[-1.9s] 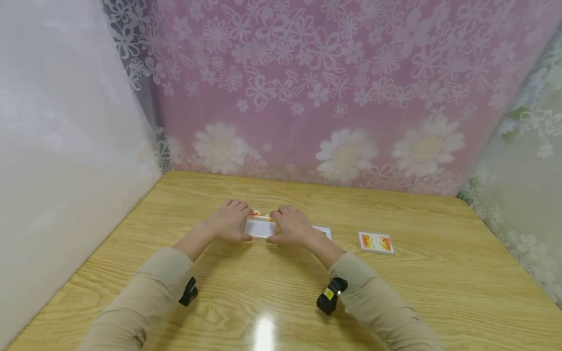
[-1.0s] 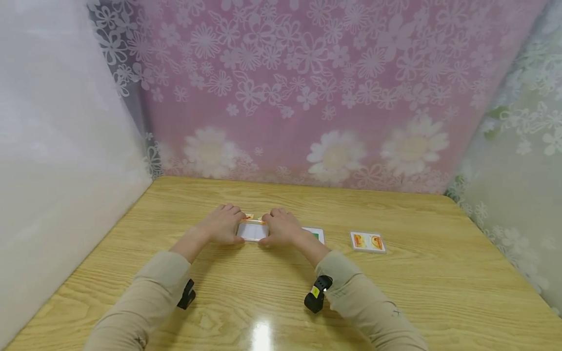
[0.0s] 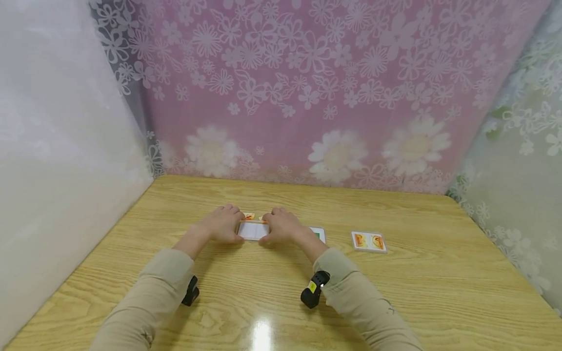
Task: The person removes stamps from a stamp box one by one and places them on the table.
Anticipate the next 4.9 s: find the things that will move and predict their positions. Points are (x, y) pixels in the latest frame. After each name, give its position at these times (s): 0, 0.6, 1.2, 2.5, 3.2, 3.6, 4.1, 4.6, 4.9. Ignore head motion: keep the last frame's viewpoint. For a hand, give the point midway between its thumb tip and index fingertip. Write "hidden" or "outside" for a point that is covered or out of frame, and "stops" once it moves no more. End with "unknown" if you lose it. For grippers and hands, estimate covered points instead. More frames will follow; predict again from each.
left hand: (251, 229) (252, 230) (252, 230) (251, 230) (254, 225) (264, 225) (282, 228) (296, 231) (301, 236)
right hand: (267, 230) (267, 233) (268, 233) (266, 231) (271, 230) (286, 229) (305, 232) (317, 234) (319, 235)

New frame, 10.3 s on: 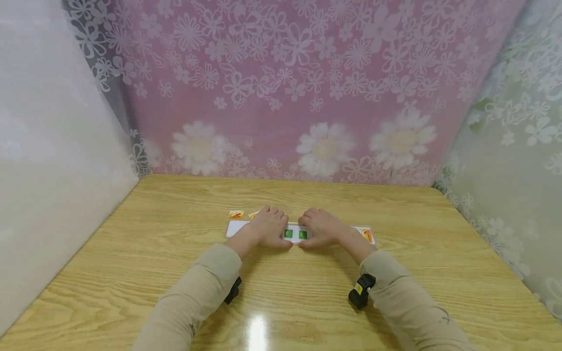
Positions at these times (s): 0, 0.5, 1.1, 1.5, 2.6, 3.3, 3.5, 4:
clear plastic box lid: (296, 233) (296, 232) (297, 232) (301, 232) (298, 258) stops
right hand: (305, 233) (305, 234) (312, 228) (316, 234) (309, 262) (307, 263) (307, 263) (307, 246)

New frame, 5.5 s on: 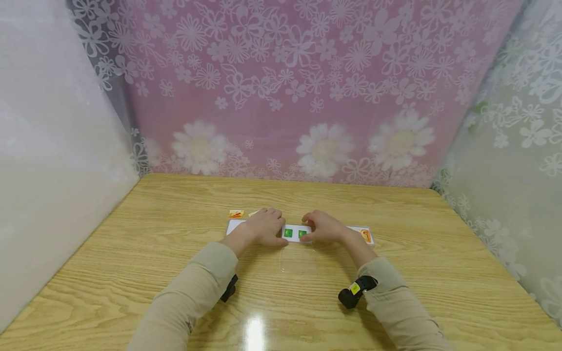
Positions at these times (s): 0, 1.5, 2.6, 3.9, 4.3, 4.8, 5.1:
green stamp: (302, 234) (304, 229) (304, 223) (303, 219) (304, 220) hidden hidden
right hand: (307, 230) (309, 229) (314, 220) (313, 217) (312, 213) (301, 217) (297, 224)

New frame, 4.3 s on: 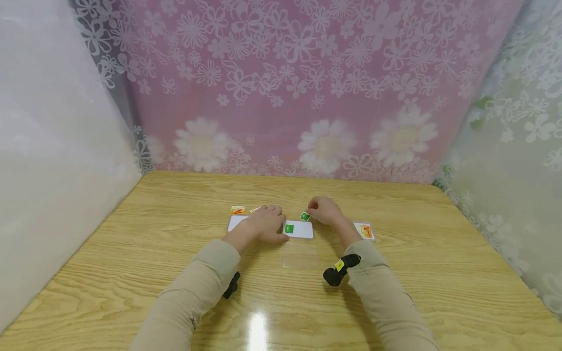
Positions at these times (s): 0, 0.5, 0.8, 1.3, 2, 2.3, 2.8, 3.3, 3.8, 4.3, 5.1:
green stamp: (289, 228) (289, 228) (289, 228) (289, 229) (289, 228) (290, 226) (291, 225) (291, 223) (293, 223) (294, 220) (293, 209)
right hand: (313, 210) (302, 214) (298, 221) (294, 224) (294, 227) (295, 225) (296, 224) (298, 222) (302, 221) (304, 218) (304, 209)

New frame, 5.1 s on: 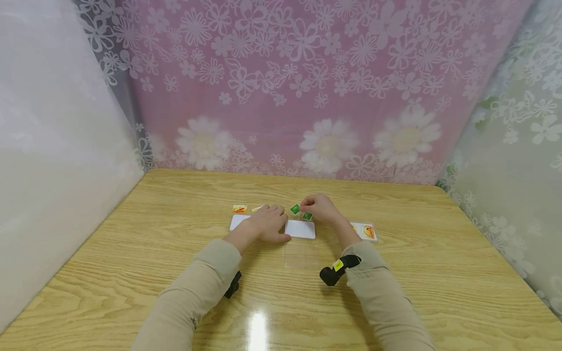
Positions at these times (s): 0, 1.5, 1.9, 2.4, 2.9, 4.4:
left hand: (293, 230) (293, 231) (293, 231) (293, 226) (291, 219) (294, 248)
right hand: (306, 209) (302, 213) (302, 213) (306, 207) (313, 207) (318, 254)

